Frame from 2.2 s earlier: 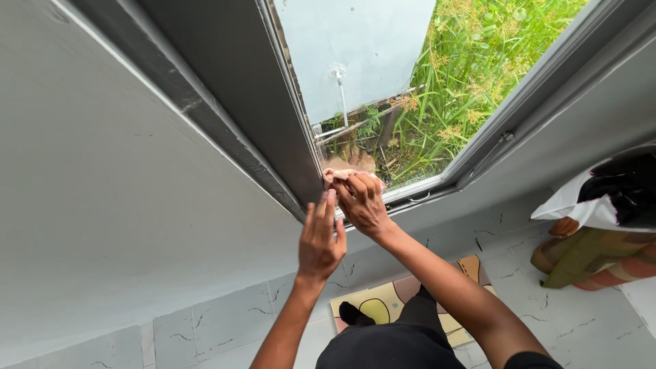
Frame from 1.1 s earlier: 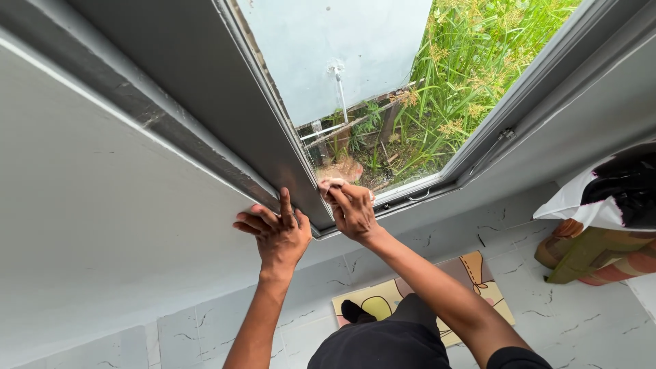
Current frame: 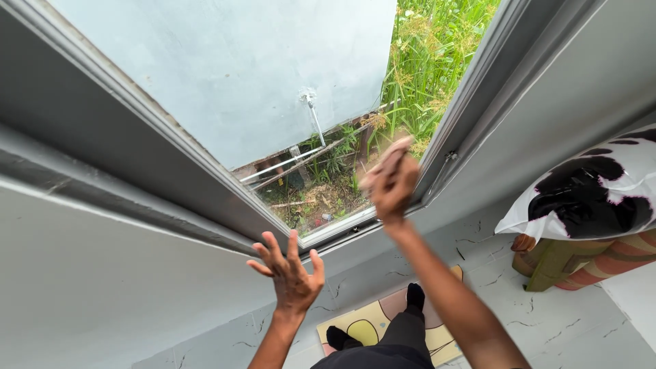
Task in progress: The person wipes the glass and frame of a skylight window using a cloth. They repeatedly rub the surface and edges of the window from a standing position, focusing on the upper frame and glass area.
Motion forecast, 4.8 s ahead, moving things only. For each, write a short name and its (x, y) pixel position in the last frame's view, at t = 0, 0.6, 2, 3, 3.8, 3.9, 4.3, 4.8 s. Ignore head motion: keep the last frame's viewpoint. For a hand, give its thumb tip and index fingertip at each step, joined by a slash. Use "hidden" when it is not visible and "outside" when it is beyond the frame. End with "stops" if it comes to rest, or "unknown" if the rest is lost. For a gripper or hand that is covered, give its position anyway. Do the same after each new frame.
pink patterned cloth: (385, 164) (399, 156) (425, 117) (396, 175) (349, 156) (342, 161) (333, 204) (368, 197)
left hand: (314, 252)/(291, 231) (378, 241)/(374, 213) (438, 127)/(439, 109) (396, 191)/(404, 175) (354, 160)/(358, 145) (350, 165)/(346, 151) (337, 204)/(325, 197) (379, 197)/(350, 193)
right hand: (381, 166)/(395, 151) (381, 177)/(405, 151) (468, 123)/(462, 97) (455, 120)/(454, 97) (465, 123)/(470, 95) (462, 128)/(468, 103) (425, 166)/(427, 146) (403, 214)/(398, 200)

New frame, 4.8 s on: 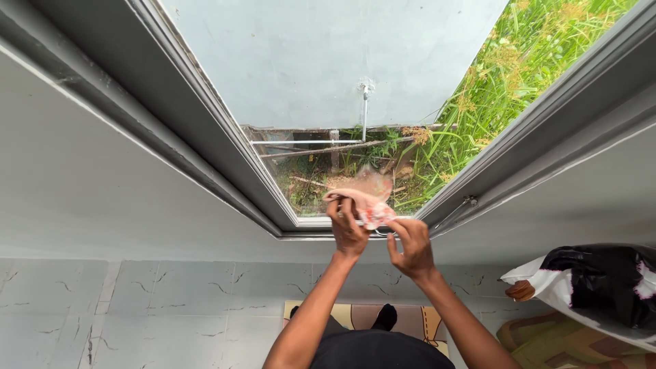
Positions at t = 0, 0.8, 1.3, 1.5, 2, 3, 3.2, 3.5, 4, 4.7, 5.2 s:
pink patterned cloth: (364, 206) (435, 179) (445, 172) (445, 172) (431, 174) (315, 200) (321, 210) (323, 215) (380, 201) (440, 174) (414, 194)
left hand: (375, 210)/(347, 195) (409, 200)/(421, 180) (425, 198)/(424, 179) (413, 196)/(421, 178) (313, 204)/(329, 192) (241, 181)/(254, 163) (239, 180)/(253, 163) (238, 180)/(250, 161) (246, 183)/(253, 167) (362, 195)/(366, 170) (345, 208)/(350, 182)
right hand: (390, 236)/(390, 222) (426, 205)/(442, 186) (466, 180)/(474, 174) (422, 198)/(451, 176) (387, 174)/(414, 160) (290, 206)/(285, 200) (299, 217)/(292, 210) (304, 225)/(295, 216) (358, 213)/(350, 208) (405, 172)/(417, 169) (391, 194)/(389, 192)

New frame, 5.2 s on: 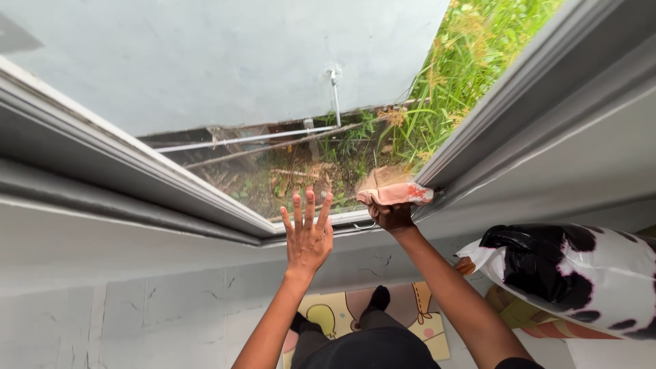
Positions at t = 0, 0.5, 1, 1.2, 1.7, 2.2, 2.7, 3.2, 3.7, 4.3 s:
pink patterned cloth: (396, 195) (365, 202) (304, 204) (306, 208) (357, 203) (394, 201) (358, 190) (301, 218) (344, 213) (415, 194)
left hand: (327, 221)/(329, 196) (306, 254)/(289, 230) (277, 273)/(255, 251) (273, 274)/(252, 252) (317, 252)/(305, 225) (356, 239)/(340, 213) (328, 241)/(305, 218) (268, 275)/(250, 261) (283, 269)/(274, 255) (349, 243)/(338, 217)
right hand: (372, 197)/(370, 196) (352, 219)/(340, 209) (298, 226)/(280, 220) (299, 223)/(283, 219) (347, 220)/(336, 210) (380, 216)/(371, 207) (324, 208)/(322, 201) (271, 231)/(263, 227) (316, 225)/(317, 225) (384, 208)/(389, 206)

